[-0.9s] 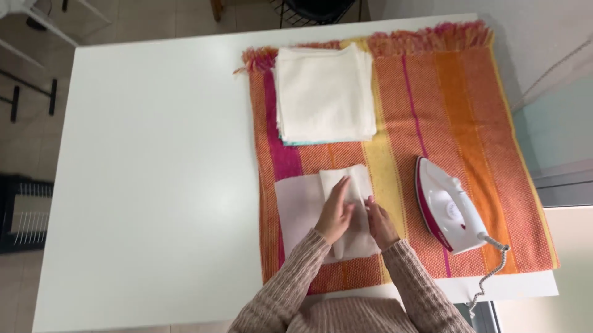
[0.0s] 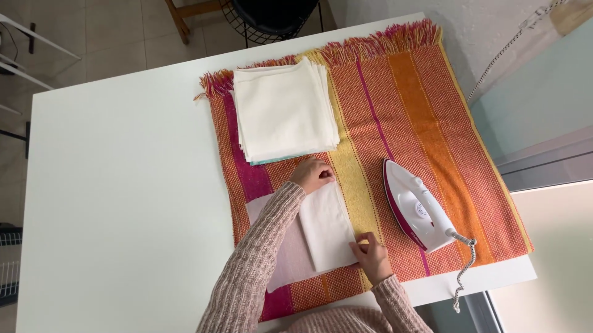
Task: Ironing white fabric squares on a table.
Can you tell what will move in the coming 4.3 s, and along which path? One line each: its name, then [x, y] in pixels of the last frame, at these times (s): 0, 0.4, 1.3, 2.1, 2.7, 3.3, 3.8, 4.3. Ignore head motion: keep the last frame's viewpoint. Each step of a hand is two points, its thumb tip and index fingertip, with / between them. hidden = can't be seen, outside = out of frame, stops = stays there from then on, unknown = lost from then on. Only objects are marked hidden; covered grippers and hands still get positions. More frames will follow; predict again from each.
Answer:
white fabric square: [327, 227] [325, 222] [294, 226] [294, 220] [301, 215] [303, 230] [306, 237] [302, 243]
left hand: [332, 179]/[329, 177] [308, 186]/[311, 183] [257, 255]/[253, 241] [260, 239]/[251, 229] [257, 216]/[256, 215] [268, 269]/[273, 265] [270, 291]/[278, 290] [266, 241]/[244, 226]
right hand: [351, 246]/[356, 242] [332, 255]/[335, 255] [258, 233]/[253, 231] [255, 230]/[252, 221] [317, 196]/[319, 183] [363, 240]/[359, 234] [369, 258]/[367, 256] [403, 205]/[398, 196]

